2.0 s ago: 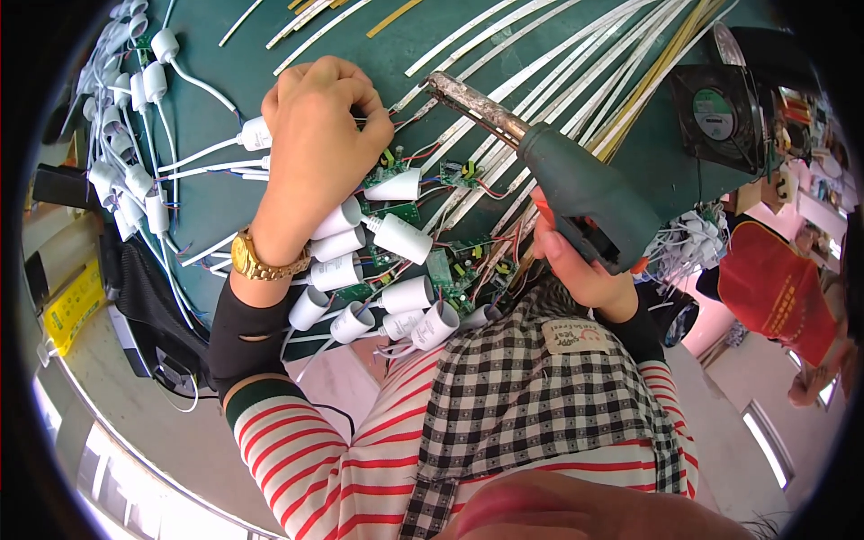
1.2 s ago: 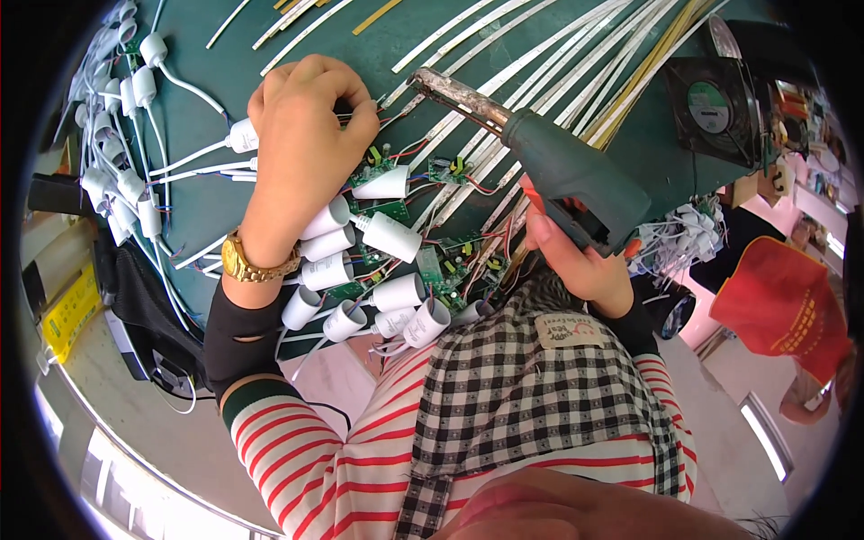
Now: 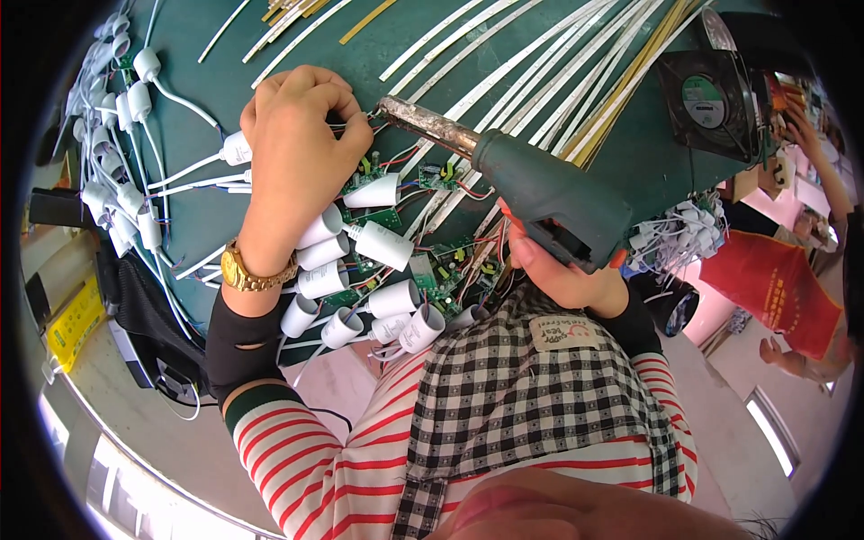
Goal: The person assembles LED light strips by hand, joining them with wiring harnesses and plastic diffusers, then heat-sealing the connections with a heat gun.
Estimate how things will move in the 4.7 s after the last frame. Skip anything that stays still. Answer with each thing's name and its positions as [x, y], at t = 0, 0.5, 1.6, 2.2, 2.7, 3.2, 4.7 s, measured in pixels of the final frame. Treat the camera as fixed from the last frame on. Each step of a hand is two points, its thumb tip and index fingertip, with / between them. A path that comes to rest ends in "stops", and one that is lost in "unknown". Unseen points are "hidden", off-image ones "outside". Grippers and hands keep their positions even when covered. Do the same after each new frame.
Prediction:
dark green soldering gun with orange trigger: [547, 192] [540, 195] [552, 190] [542, 194] [595, 187] [619, 185] [650, 183]
left hand: [350, 119]/[344, 121] [351, 119]/[343, 121] [350, 119]/[344, 121] [350, 119]/[344, 121] [353, 118]/[345, 120] [345, 116]/[339, 115] [299, 90]/[295, 65]
right hand: [518, 247]/[504, 201] [503, 256]/[503, 248] [514, 248]/[511, 214] [509, 251]/[511, 241] [538, 245]/[532, 227] [569, 235]/[557, 193] [611, 213]/[602, 174]

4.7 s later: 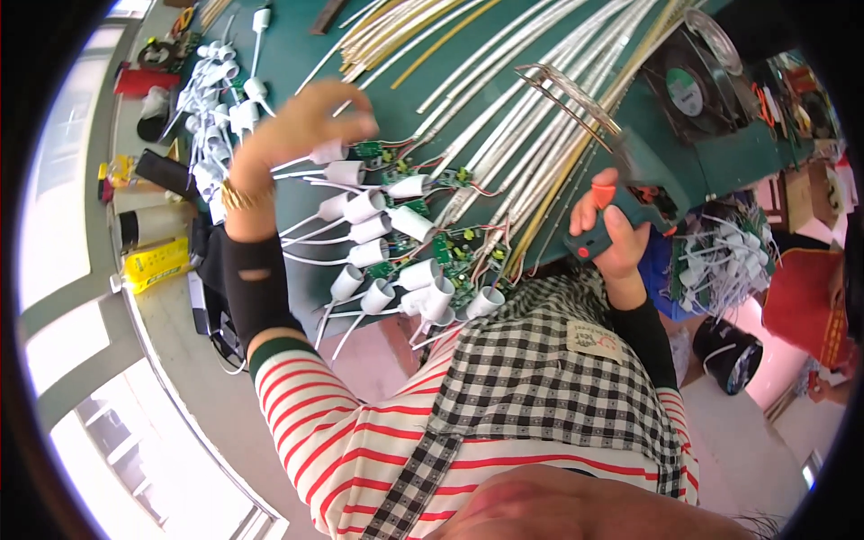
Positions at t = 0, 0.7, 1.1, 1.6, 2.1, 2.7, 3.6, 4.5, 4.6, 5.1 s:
dark green soldering gun with orange trigger: [643, 175] [642, 171] [646, 175] [653, 185] [650, 186] [647, 184] [578, 126] [556, 157] [558, 159] [563, 150]
white end cap with circuit board and cable: hidden hidden hidden hidden [331, 112] [321, 145] stops
left hand: [362, 127]/[360, 110] [199, 10]/[193, 13] [266, 68]/[256, 46] [368, 109]/[370, 95] [350, 81]/[353, 86] [400, 119]/[402, 120] [400, 123]/[399, 123] stops
right hand: [610, 209]/[599, 176] [612, 218]/[599, 177] [617, 213]/[604, 176] [614, 214]/[608, 176] [613, 217]/[608, 180] [611, 220]/[598, 180] [549, 176]/[533, 151] [530, 210]/[524, 186] [531, 218]/[526, 195] [528, 208]/[524, 187]

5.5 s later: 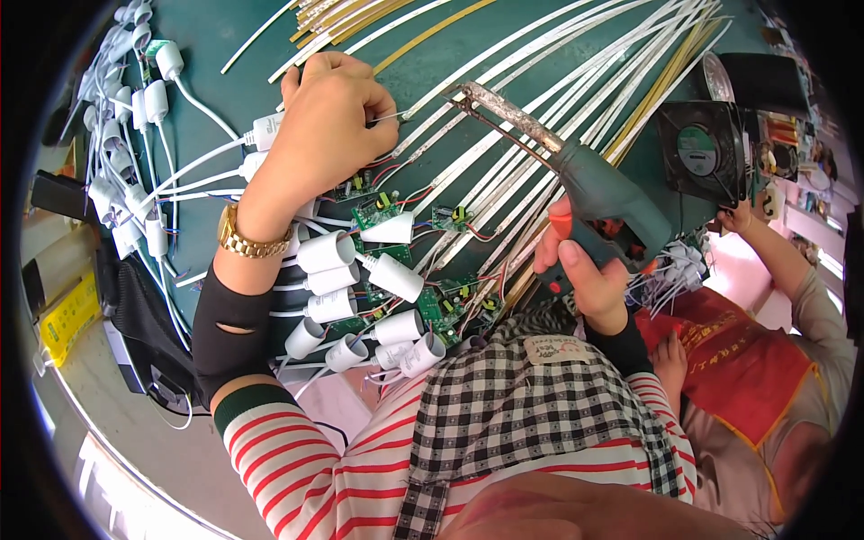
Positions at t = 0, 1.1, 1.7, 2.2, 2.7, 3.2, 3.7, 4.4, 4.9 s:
dark green soldering gun with orange trigger: [607, 197] [552, 192] [597, 187] [626, 189] [615, 189] [574, 182] [547, 181] [614, 194] [631, 209]
right hand: [559, 245]/[555, 206] [523, 241]/[514, 220] [425, 274]/[433, 264] [406, 253]/[413, 245] [394, 230]/[390, 218] [389, 224]/[396, 214] [530, 230]/[523, 226] [565, 242]/[560, 207] [591, 252]/[579, 208]

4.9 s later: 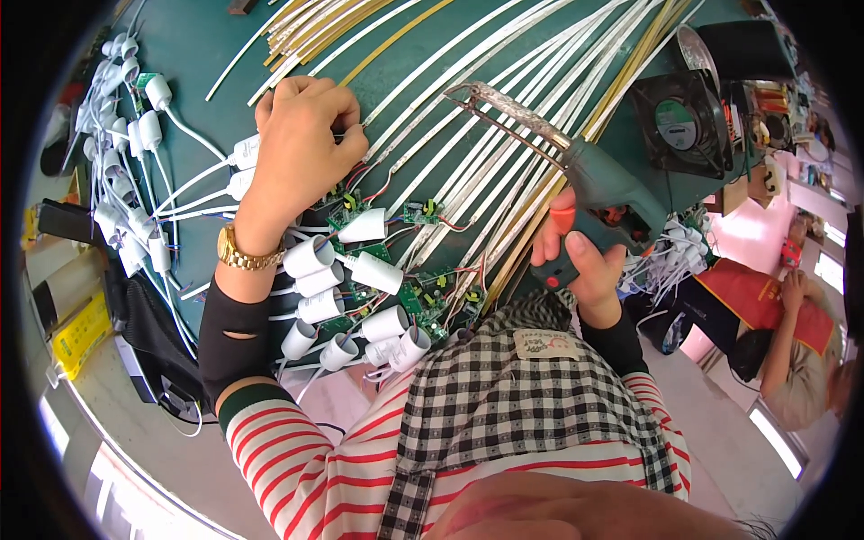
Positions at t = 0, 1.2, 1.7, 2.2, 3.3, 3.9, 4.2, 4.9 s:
dark green soldering gun with orange trigger: [607, 189] [610, 212] [566, 230] [552, 237] [651, 202] [654, 202] [655, 196] [653, 204]
white end cap with circuit board and cable: [158, 92] [158, 92] [158, 92] [158, 92] [158, 92] [158, 92] [158, 92] [156, 68]
left hand: [349, 129]/[344, 126] [387, 165]/[371, 162] [377, 177]/[376, 180] [378, 177]/[377, 182] [378, 179]/[375, 186] [377, 179]/[374, 181] [369, 173]/[365, 170] [179, 73]/[178, 61]
right hand: [569, 237]/[555, 195] [575, 260]/[558, 220] [528, 280]/[517, 247] [521, 287]/[508, 259] [616, 239]/[598, 195] [625, 235]/[604, 195] stops

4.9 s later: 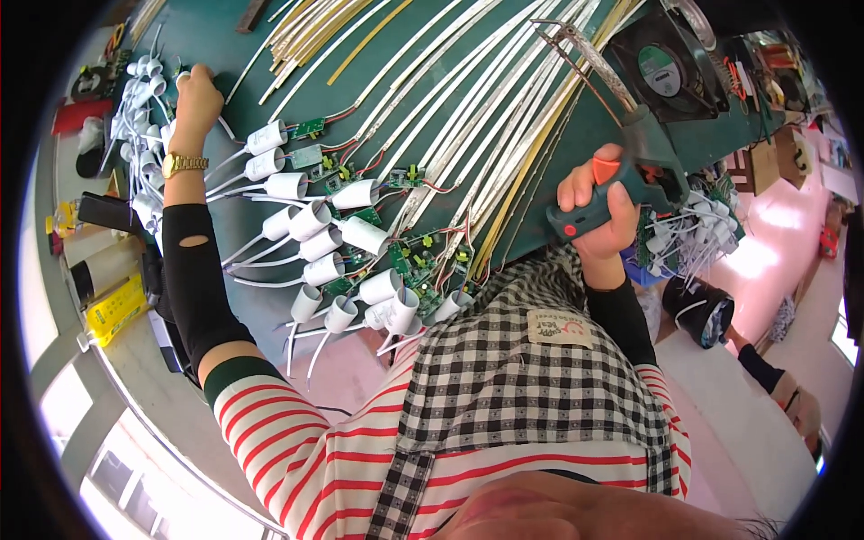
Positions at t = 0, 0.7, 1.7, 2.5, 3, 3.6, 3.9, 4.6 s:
dark green soldering gun with orange trigger: [648, 154] [648, 152] [647, 150] [647, 147] [644, 146] [642, 142] [641, 143] [555, 149]
white end cap with circuit board and cable: [184, 81] [251, 111] [267, 137] stops
left hand: [206, 84]/[204, 75] [239, 112]/[262, 73] [398, 83]/[396, 86] [377, 81]/[383, 79] [384, 113]/[387, 104] [380, 91]/[375, 94] [382, 98]/[375, 96] [381, 102]/[375, 104]
right hand: [617, 188]/[599, 149] [619, 183]/[600, 148] [615, 187]/[595, 151] [614, 182]/[594, 149] [614, 180]/[591, 144] [615, 179]/[592, 145] [610, 181]/[589, 147] [523, 197]/[511, 161]

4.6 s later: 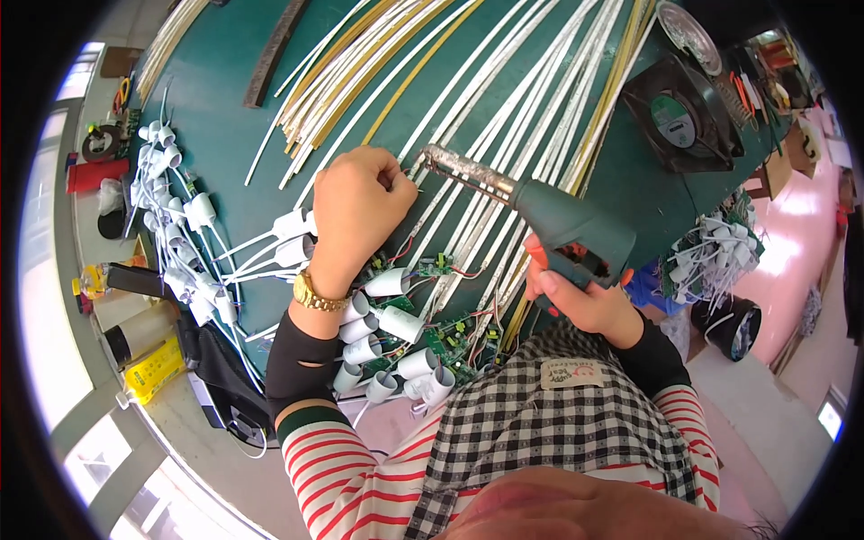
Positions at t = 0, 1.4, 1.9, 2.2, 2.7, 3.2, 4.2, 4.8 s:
dark green soldering gun with orange trigger: [572, 227] [551, 243] [605, 238] [616, 233] [573, 77] [477, 59] [465, 66] [585, 134]
right hand: [543, 278]/[530, 243] [526, 291]/[521, 271] [556, 284]/[551, 241] [573, 280]/[564, 238] [542, 105]/[496, 110] [451, 81]/[429, 96] [446, 93]/[425, 100] [554, 191]/[524, 158]

